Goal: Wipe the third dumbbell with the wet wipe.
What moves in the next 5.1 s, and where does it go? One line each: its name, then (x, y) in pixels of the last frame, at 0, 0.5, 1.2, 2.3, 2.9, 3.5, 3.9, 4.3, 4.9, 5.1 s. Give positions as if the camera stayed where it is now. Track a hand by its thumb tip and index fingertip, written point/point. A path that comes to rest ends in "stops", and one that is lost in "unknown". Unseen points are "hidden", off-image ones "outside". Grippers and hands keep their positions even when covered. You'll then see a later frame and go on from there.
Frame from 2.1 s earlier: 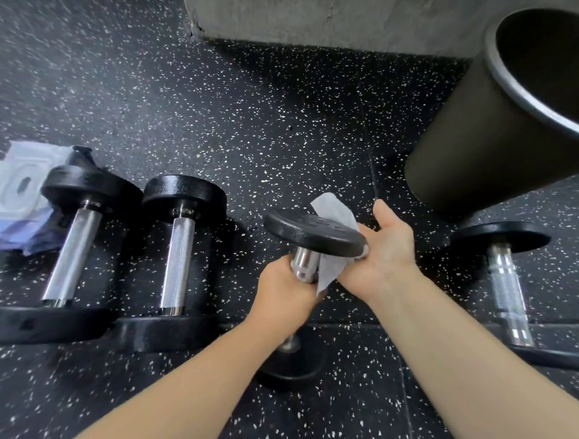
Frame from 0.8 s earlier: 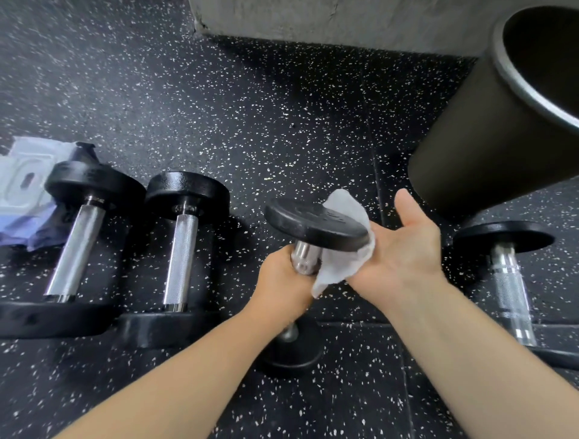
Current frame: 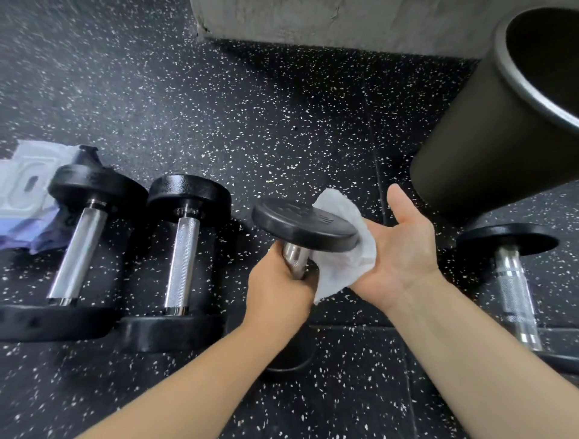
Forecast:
small black dumbbell with chrome handle: (294, 274) (293, 284) (293, 275) (292, 275) (307, 292) (307, 292) (295, 271) (299, 267) (303, 274) (307, 277)
white wet wipe: (347, 248) (379, 276) (364, 228) (345, 237) (294, 214) (330, 219) (344, 253) (344, 223) (303, 190) (291, 225)
left hand: (317, 266)/(310, 254) (309, 282)/(292, 292) (314, 281)/(299, 278) (313, 281)/(303, 274) (319, 301)/(298, 296) (317, 304)/(307, 313) (314, 272)/(304, 267) (318, 269)/(306, 261) (321, 271)/(307, 272) (320, 279)/(306, 275)
right hand: (385, 184)/(316, 199) (392, 209)/(336, 232) (364, 217)/(348, 185) (357, 242)/(337, 234) (304, 213)/(290, 217) (348, 232)/(333, 238) (356, 242)/(333, 221) (354, 223)/(346, 214) (320, 237)/(299, 224) (294, 207)/(268, 217)

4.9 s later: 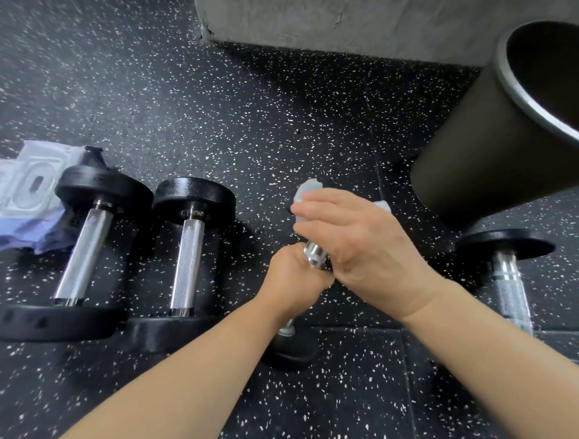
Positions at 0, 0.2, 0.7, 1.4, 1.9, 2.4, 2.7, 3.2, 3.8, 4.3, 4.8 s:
small black dumbbell with chrome handle: (308, 276) (312, 280) (319, 290) (307, 286) (299, 274) (288, 275) (294, 279) (297, 282) (297, 279) (299, 282) (296, 277)
white wet wipe: (310, 195) (298, 228) (319, 243) (354, 229) (323, 220) (354, 213) (332, 215) (299, 223) (342, 232) (293, 206) (319, 226)
left hand: (325, 273)/(312, 275) (324, 281)/(311, 278) (330, 297)/(318, 293) (319, 291)/(310, 293) (328, 256)/(315, 274) (309, 272)/(294, 267) (308, 282)/(295, 279) (310, 285)/(299, 284) (311, 285)/(300, 279) (311, 287)/(302, 281) (311, 281)/(303, 276)
right hand: (326, 241)/(305, 227) (301, 211)/(275, 220) (318, 232)/(290, 251) (350, 229)/(328, 220) (330, 225)/(356, 196) (356, 217)/(346, 206) (344, 209)/(325, 207) (315, 237)/(283, 224) (362, 239)/(327, 234) (308, 211)/(276, 204) (340, 236)/(304, 215)

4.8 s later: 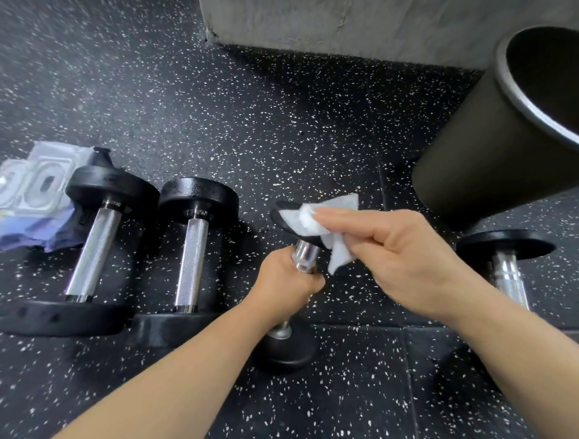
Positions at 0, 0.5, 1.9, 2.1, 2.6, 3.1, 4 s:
small black dumbbell with chrome handle: (300, 275) (303, 276) (299, 272) (301, 272) (308, 277) (303, 276) (342, 293)
white wet wipe: (324, 225) (323, 212) (348, 230) (341, 217) (385, 249) (410, 288) (433, 285)
left hand: (315, 280)/(308, 274) (317, 283)/(306, 276) (317, 278)/(305, 275) (327, 267)/(312, 267) (325, 254)/(313, 276) (303, 287)/(319, 277) (359, 285)/(347, 292)
right hand: (344, 235)/(310, 215) (350, 220)/(308, 210) (358, 233)/(336, 235) (350, 220)/(328, 210) (392, 249)/(385, 242) (421, 291)/(408, 282) (442, 288)/(439, 281)

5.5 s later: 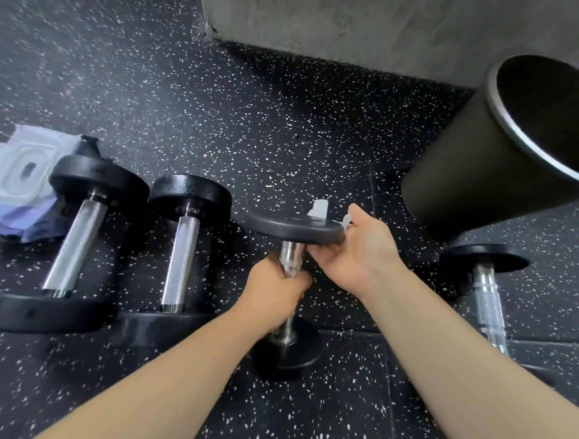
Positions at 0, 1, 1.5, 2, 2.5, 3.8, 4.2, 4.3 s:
white wet wipe: (323, 213) (328, 209) (345, 223) (346, 234) (332, 228) (347, 233) (338, 232) (343, 247)
left hand: (304, 278)/(299, 279) (311, 269)/(300, 269) (321, 265)/(300, 264) (322, 290)/(306, 291) (313, 282)/(289, 267) (318, 273)/(296, 261) (315, 283)/(298, 287) (311, 283)/(295, 288)
right hand: (346, 205)/(309, 215) (352, 205)/(306, 206) (360, 201)/(328, 209) (367, 206)/(319, 220) (359, 208)/(312, 216) (372, 205)/(323, 217) (372, 206)/(312, 224) (377, 209)/(315, 230)

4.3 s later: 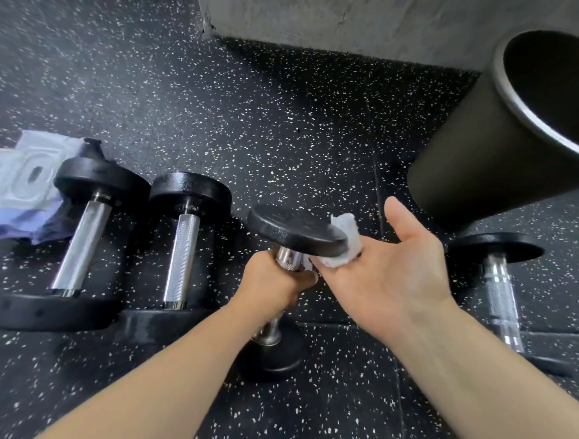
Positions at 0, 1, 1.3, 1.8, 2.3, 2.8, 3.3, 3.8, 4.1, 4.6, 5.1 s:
small black dumbbell with chrome handle: (284, 279) (301, 278) (301, 276) (301, 275) (304, 274) (304, 277) (295, 268) (315, 286) (312, 290) (315, 290) (298, 267)
white wet wipe: (343, 240) (330, 206) (374, 250) (361, 227) (358, 229) (355, 221) (361, 242) (336, 210) (307, 215) (325, 212) (365, 244)
left hand: (314, 278)/(297, 282) (328, 272)/(315, 270) (324, 274)/(313, 280) (324, 274)/(309, 277) (335, 265)/(316, 268) (330, 274)/(315, 277) (316, 267)/(306, 267) (328, 299)/(308, 290) (326, 302)/(311, 294) (332, 305)/(312, 297) (314, 274)/(303, 271)
right hand: (377, 199)/(315, 223) (382, 189)/(313, 205) (414, 207)/(354, 220) (364, 227)/(343, 202) (365, 232)/(340, 217) (356, 223)/(336, 213) (362, 245)/(339, 228) (340, 227)/(327, 226) (317, 216)/(305, 224) (328, 218)/(322, 221) (365, 242)/(354, 227)

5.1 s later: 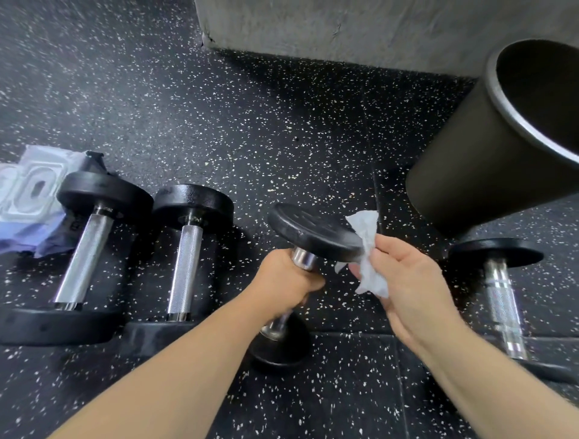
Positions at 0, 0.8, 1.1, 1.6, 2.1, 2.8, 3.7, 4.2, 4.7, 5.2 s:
small black dumbbell with chrome handle: (299, 277) (299, 275) (308, 279) (322, 290) (304, 284) (301, 279) (300, 283) (296, 283) (300, 283) (295, 283)
white wet wipe: (365, 253) (277, 211) (302, 227) (296, 231) (375, 220) (321, 207) (330, 217) (288, 224) (319, 216) (289, 226)
left hand: (315, 283)/(304, 280) (311, 272)/(310, 277) (326, 280)/(320, 281) (337, 294)/(319, 288) (317, 290)/(301, 289) (316, 286)/(304, 286) (317, 290)/(302, 289) (330, 282)/(327, 275) (316, 288)/(304, 286) (333, 284)/(323, 277)
right hand: (365, 251)/(354, 237) (291, 215)/(296, 223) (332, 245)/(316, 246) (319, 211)/(293, 225) (378, 219)/(369, 210) (328, 214)/(306, 209) (341, 221)/(318, 220) (301, 254)/(272, 216) (318, 208)/(304, 230) (301, 251)/(277, 222)

